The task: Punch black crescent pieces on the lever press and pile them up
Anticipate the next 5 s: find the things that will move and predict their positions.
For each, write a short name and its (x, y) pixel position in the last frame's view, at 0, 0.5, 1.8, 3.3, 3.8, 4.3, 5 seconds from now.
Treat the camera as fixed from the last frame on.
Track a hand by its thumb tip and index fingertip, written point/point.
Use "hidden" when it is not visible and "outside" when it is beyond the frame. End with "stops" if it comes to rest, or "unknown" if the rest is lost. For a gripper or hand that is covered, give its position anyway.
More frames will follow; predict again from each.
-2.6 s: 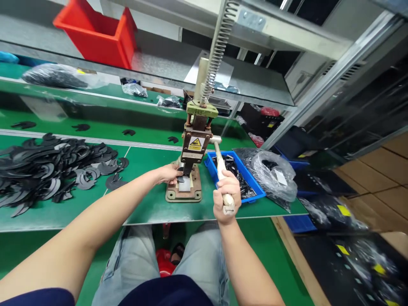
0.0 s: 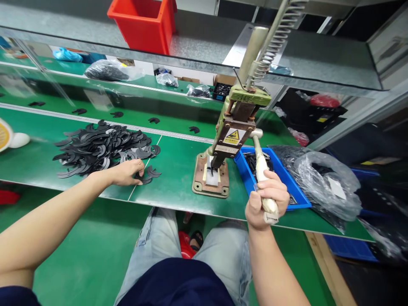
press lever with cream wrapped handle: (265, 187) (266, 186) (269, 184) (335, 134) stops
black crescent piece: (212, 169) (212, 169) (212, 169) (210, 207) (213, 200) (216, 200) (216, 206)
black crescent piece: (140, 175) (169, 176) (209, 164) (222, 215) (223, 211) (227, 211) (215, 206)
left hand: (143, 183)/(141, 176) (174, 182)/(164, 179) (211, 169)/(203, 167) unknown
right hand: (252, 191)/(261, 194) (253, 192)/(260, 195) (255, 194)/(261, 196) (208, 212)/(210, 205) (206, 208)/(208, 203) (209, 209)/(208, 205) (221, 205)/(217, 202)

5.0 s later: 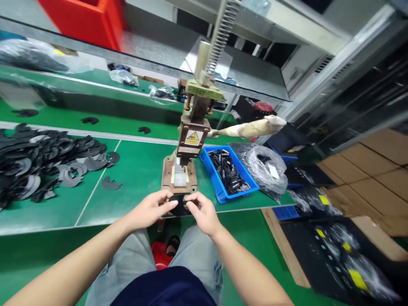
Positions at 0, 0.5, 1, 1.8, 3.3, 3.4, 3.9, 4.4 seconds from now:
press lever with cream wrapped handle: (258, 128) (258, 128) (258, 128) (258, 128) (258, 128) (258, 128) (237, 169) (220, 176)
black crescent piece: (183, 204) (213, 161) hidden hidden (167, 128) stops
black crescent piece: (176, 204) (210, 162) hidden hidden hidden hidden hidden hidden
small black plastic strip: hidden hidden hidden (234, 170) (173, 182) (172, 176) (179, 170) hidden
left hand: (176, 201)/(171, 205) (164, 209)/(157, 213) (164, 208)/(157, 212) (164, 205)/(157, 209) (174, 188)/(172, 183) (173, 176)/(170, 175) (177, 170)/(178, 172) (128, 178)/(129, 172)
right hand: (188, 201)/(185, 200) (219, 159)/(217, 159) (225, 152)/(226, 150) (234, 174)/(233, 166) (211, 186)/(214, 169) (227, 168)/(237, 146) (223, 165)/(226, 166) (213, 180)/(216, 181)

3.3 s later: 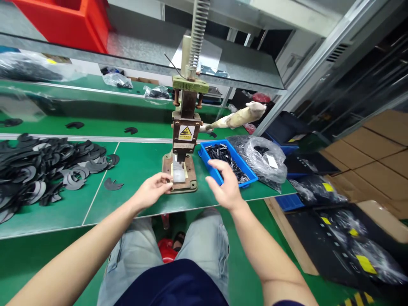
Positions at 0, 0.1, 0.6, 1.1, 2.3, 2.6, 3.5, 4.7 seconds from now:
press lever with cream wrapped handle: (242, 116) (242, 116) (229, 158) (216, 167) stops
black crescent piece: (113, 185) (113, 185) (113, 185) (117, 180) (170, 158) (173, 159) (177, 161) (177, 166)
black crescent piece: (113, 160) (113, 160) (113, 160) (113, 160) (113, 160) (113, 160) (113, 160) (143, 167)
small black plastic strip: (172, 178) (172, 173) (179, 167) hidden hidden hidden hidden hidden
left hand: (174, 183)/(172, 180) (172, 173)/(169, 172) (176, 167)/(177, 169) (130, 177)/(130, 172) (177, 164)/(168, 164) (179, 163)/(172, 165) (177, 163)/(178, 164) (147, 170)/(142, 169)
right hand: (207, 179)/(210, 162) (221, 159)/(230, 138) (216, 156)/(219, 157) (209, 172)/(212, 173) stops

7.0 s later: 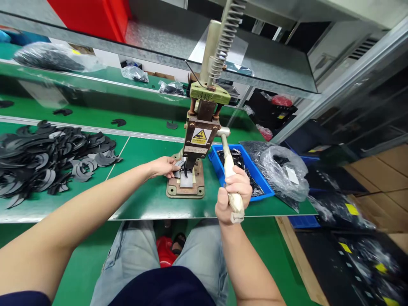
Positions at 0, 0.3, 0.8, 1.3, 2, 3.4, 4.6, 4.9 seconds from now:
press lever with cream wrapped handle: (233, 183) (258, 166) (278, 128) stops
black crescent piece: (186, 172) (186, 172) (186, 183) (194, 201) (192, 204) hidden hidden hidden
black crescent piece: (179, 164) (178, 170) (170, 189) (178, 206) (184, 206) hidden hidden hidden
left hand: (184, 171)/(176, 169) (185, 170)/(177, 170) (179, 184)/(171, 185) (188, 198)/(179, 201) (189, 199)/(174, 206) (175, 210)/(168, 216) (178, 214)/(168, 219) (178, 213)/(168, 218)
right hand: (221, 188)/(227, 190) (240, 164)/(253, 149) (193, 190)/(199, 180) (185, 200)/(187, 200) (188, 206)/(187, 205) (245, 147)/(246, 144) (231, 181)/(234, 176) (243, 177)/(242, 175)

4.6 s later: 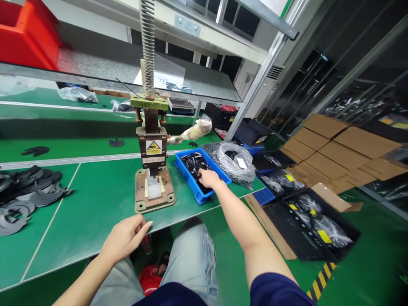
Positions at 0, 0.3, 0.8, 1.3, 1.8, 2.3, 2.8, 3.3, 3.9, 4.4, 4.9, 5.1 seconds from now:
press lever with cream wrapped handle: (196, 131) (196, 131) (196, 131) (196, 131) (194, 130) (185, 178) stops
small black plastic strip: hidden (205, 173) (181, 206) (171, 216) (149, 181) (149, 180) hidden hidden hidden hidden hidden hidden
black crescent piece: hidden hidden hidden hidden hidden hidden (59, 188) (84, 196) (88, 203) (91, 194) (129, 193) (126, 183)
left hand: (150, 224)/(140, 233) (150, 223)/(140, 232) (157, 223)/(157, 216) (158, 223)/(161, 221) (143, 183)/(145, 182) (147, 182)/(152, 182) (67, 190)/(59, 182) (86, 196)/(90, 191) (101, 205)/(99, 193) (98, 195)/(92, 196) (131, 195)/(127, 198) (134, 185)/(126, 191)
right hand: (196, 179)/(199, 174) (204, 172)/(203, 171) (186, 207)/(186, 203) (174, 217)/(173, 211) (185, 140)/(190, 118) (179, 184)/(181, 185) (179, 181)/(181, 184) (179, 182)/(180, 184) (178, 184)/(180, 184) stops

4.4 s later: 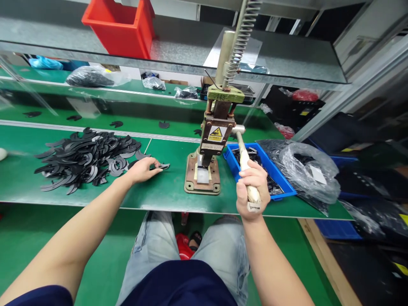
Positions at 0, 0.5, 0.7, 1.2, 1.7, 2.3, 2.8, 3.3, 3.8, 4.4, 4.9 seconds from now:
black crescent piece: (157, 167) (183, 175) (182, 165) (197, 168) (199, 167) stops
dark grey crescent piece: (165, 167) (165, 167) (165, 167) (165, 167) (165, 167) (165, 167) (165, 167) (165, 162) (181, 166) (194, 165) (194, 165)
left hand: (162, 169)/(157, 168) (184, 177)/(180, 178) (188, 169)/(181, 172) (204, 166)/(198, 168) (204, 166)/(200, 165) (204, 166)/(201, 167) (185, 170)/(185, 167) (170, 165)/(163, 164) (187, 168)/(180, 170) (198, 166)/(193, 167) (201, 167)/(196, 167)

